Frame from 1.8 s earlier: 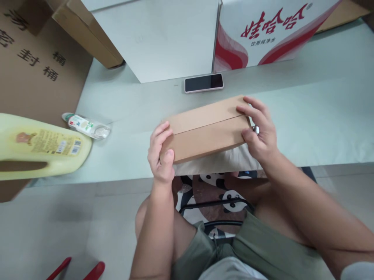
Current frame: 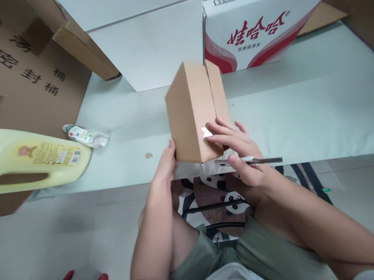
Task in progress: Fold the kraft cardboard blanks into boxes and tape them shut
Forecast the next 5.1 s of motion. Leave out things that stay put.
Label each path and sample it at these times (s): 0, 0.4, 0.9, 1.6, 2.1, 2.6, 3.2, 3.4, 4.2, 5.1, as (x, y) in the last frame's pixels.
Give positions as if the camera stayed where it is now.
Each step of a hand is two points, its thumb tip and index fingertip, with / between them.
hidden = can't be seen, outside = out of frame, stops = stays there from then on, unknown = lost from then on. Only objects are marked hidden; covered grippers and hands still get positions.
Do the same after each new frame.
small kraft cardboard box: (196, 113) (203, 120) (196, 119) (197, 119) (197, 118) (194, 118) (204, 118) (201, 117) (177, 115) (188, 113)
white utility knife: (250, 161) (250, 162) (245, 129) (283, 125) (248, 176) (224, 176) (239, 194) (234, 203) (227, 138) hidden
left hand: (172, 136)/(183, 136) (181, 159)/(175, 135) (196, 167)/(187, 142) (195, 164)/(188, 141) (195, 166)/(188, 142) (193, 165)/(187, 143) (193, 165)/(188, 143) (191, 163)/(184, 140) (144, 145)/(130, 142) (164, 140)/(153, 132)
right hand: (224, 158)/(203, 140) (229, 161)/(207, 147) (257, 114)/(244, 126) (249, 118)/(253, 119) (220, 169)/(208, 151) (199, 157)/(199, 142) (205, 178)/(206, 155) (198, 174)/(202, 159) (226, 138)/(218, 119) (211, 135)/(219, 117)

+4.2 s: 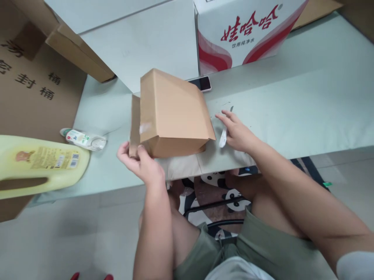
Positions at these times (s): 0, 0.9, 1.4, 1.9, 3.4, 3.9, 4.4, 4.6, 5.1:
small kraft cardboard box: (174, 115) (184, 112) (188, 127) (175, 128) outside (312, 13) stops
white utility knife: (224, 135) hidden hidden hidden (222, 127) (222, 127) (211, 125) (186, 125) (136, 122)
left hand: (141, 146)/(126, 143) (161, 140)/(149, 132) unknown
right hand: (224, 136)/(215, 117) (207, 133)/(215, 115) (246, 108)/(239, 117) (257, 105)/(242, 117) outside (233, 124)/(230, 118) (207, 127)/(208, 122) (183, 127)/(183, 119) (139, 127)/(139, 122)

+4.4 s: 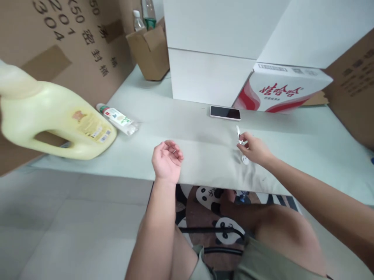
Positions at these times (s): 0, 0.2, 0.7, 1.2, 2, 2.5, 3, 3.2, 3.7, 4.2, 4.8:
white utility knife: (242, 145) (221, 138) (178, 121) (215, 134) (218, 136) (217, 136) (214, 136) (215, 136) (216, 135) (273, 128) (320, 148)
small kraft cardboard box: (150, 53) (150, 53) (150, 53) (150, 53) (150, 53) (150, 53) (150, 53) (151, 56) (160, 74) (256, 129) (251, 138)
left hand: (164, 142)/(171, 146) (156, 143)/(163, 146) (139, 142)/(144, 149) (152, 143)/(156, 147) (168, 142)/(174, 146) (154, 89)/(157, 93) (149, 60)/(141, 36) (152, 61)/(142, 37) (176, 72)/(158, 55) (262, 149)/(273, 128) (246, 101)/(243, 98)
right hand: (237, 146)/(238, 142) (218, 139)/(218, 133) (178, 126)/(177, 122) (219, 139)/(217, 132) (223, 140)/(221, 139) (221, 140)/(220, 139) (220, 139)/(219, 140) (220, 139)/(220, 140) (221, 140)/(221, 139) (265, 135)/(262, 131) (296, 161)/(300, 145)

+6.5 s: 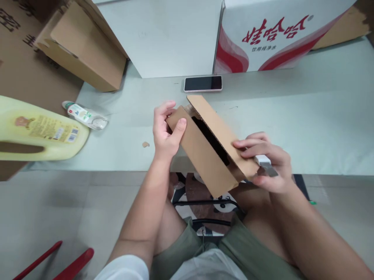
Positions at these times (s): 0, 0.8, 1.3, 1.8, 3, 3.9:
white utility knife: (265, 165) (292, 142) (258, 163) (269, 157) (258, 134) (236, 164)
small kraft cardboard box: (212, 148) (205, 149) (197, 114) (231, 118) (204, 129) (204, 138)
left hand: (186, 122)/(175, 105) (165, 124)/(172, 113) unknown
right hand: (249, 183)/(238, 160) (253, 135)/(249, 134) (237, 160)/(229, 134) (257, 144)/(251, 115) (256, 128)/(260, 129) (219, 155)/(216, 151)

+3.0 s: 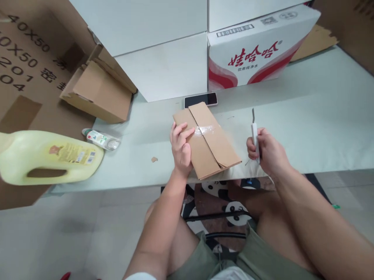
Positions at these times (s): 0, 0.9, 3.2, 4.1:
white utility knife: (255, 138) (236, 167) (246, 135) (264, 135)
small kraft cardboard box: (206, 140) (207, 147) (201, 124) (209, 125)
left hand: (185, 143)/(195, 130) (195, 152)/(202, 135) (173, 140)/(171, 134) (181, 149)/(174, 141)
right hand: (253, 133)/(257, 134) (221, 161)/(219, 157) (225, 146)/(240, 130) (251, 130)/(257, 130)

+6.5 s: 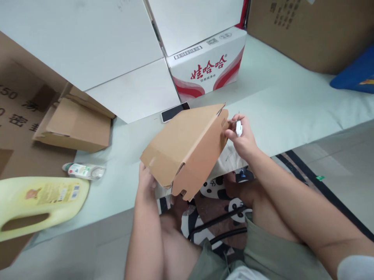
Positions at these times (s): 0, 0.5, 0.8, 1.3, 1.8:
white utility knife: (238, 128) (250, 121) (226, 130) (230, 129) (222, 136)
small kraft cardboard box: (186, 149) (169, 128) (187, 134) (179, 130) (128, 111)
right hand: (225, 129)/(234, 122) (236, 115)/(243, 121) (214, 129)/(223, 127) (218, 138)/(227, 126) (224, 145)/(216, 138)

